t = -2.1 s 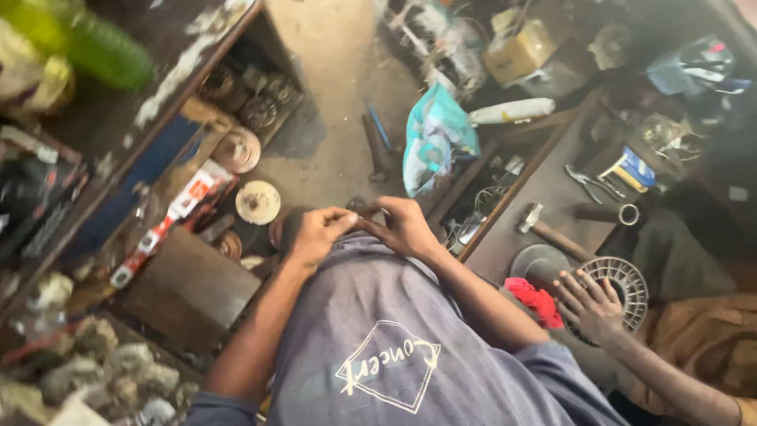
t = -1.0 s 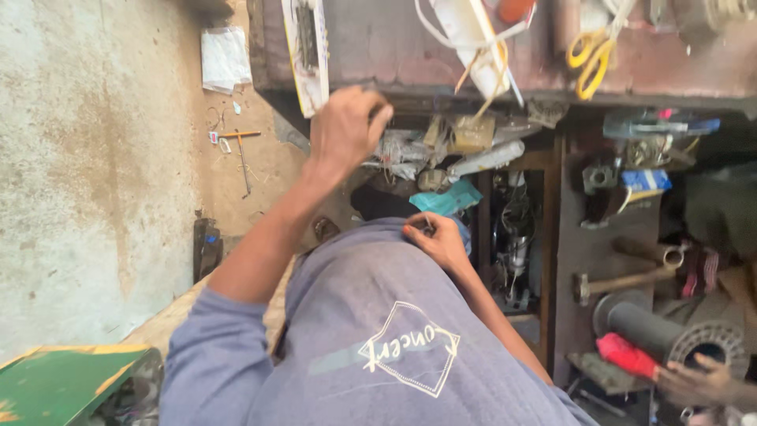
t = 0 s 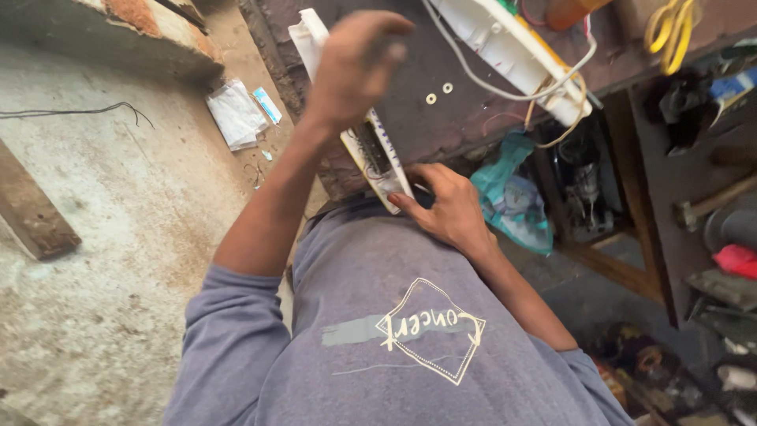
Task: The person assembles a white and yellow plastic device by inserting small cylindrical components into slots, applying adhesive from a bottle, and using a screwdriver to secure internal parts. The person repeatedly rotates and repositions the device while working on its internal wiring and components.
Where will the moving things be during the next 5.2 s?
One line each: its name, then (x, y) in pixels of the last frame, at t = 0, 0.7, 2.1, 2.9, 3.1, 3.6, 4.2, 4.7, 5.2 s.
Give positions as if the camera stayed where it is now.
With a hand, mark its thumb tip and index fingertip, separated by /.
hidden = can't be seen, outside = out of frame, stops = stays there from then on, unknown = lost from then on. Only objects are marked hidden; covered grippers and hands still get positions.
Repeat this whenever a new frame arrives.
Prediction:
white and yellow plastic casing half with black circuit board: (358, 124) (342, 127) (363, 98) (365, 107) (366, 103) (379, 99) (385, 91) (373, 95) (371, 94)
yellow-handled screwdriver: (497, 189) (427, 207) (409, 185) (438, 165) (440, 166) (437, 161) (439, 158) stops
left hand: (392, 54)/(397, 33) (267, 88)/(345, 83) (289, 80)/(376, 66) (291, 84)/(381, 70) (304, 99)/(383, 71) (331, 98)/(385, 81) (347, 84)/(385, 68) (325, 72)/(389, 69) (315, 72)/(386, 62)
right hand: (398, 195)/(411, 174) (420, 192)/(415, 172) (390, 196)/(399, 184) (440, 179)/(439, 154) (441, 175)/(438, 153) (438, 177)/(434, 155) (447, 159)/(439, 146) (439, 164)/(437, 148) (435, 166)/(434, 149)

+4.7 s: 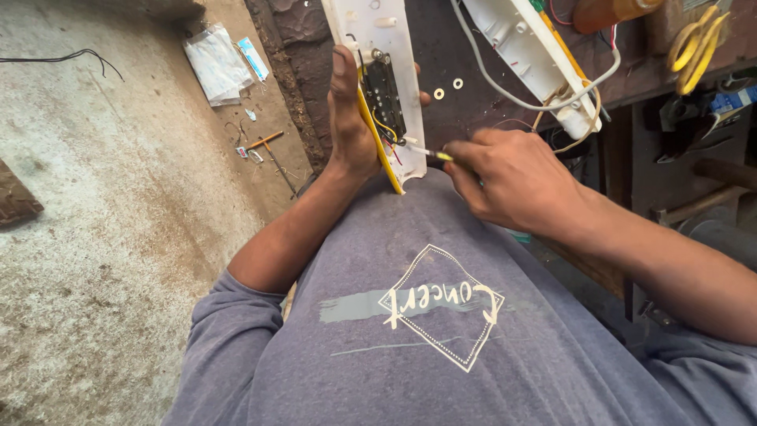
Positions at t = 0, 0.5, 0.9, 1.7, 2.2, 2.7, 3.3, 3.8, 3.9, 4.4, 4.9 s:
yellow-handled screwdriver: (448, 159) (445, 163) (450, 164) (451, 158) (443, 160) (455, 161) (444, 159) (447, 158) (459, 159) (455, 156) (424, 150)
left hand: (335, 63)/(405, 59) (324, 62)/(402, 52) (339, 67)/(412, 62) (343, 67)/(403, 67) (354, 77)/(401, 68) (350, 71)/(406, 65) (352, 74)/(415, 73) (351, 72)/(414, 73) (354, 73)/(413, 72) (351, 69)/(412, 68) (334, 55)/(405, 56)
right hand: (448, 172)/(447, 152) (444, 176)/(443, 156) (447, 173)/(448, 156) (451, 167)/(466, 158) (449, 175)/(465, 169) (452, 176)/(464, 159) (449, 178)/(458, 163) (454, 178)/(454, 160) (456, 174)/(467, 153) (463, 169)/(474, 158) (407, 150)/(413, 132)

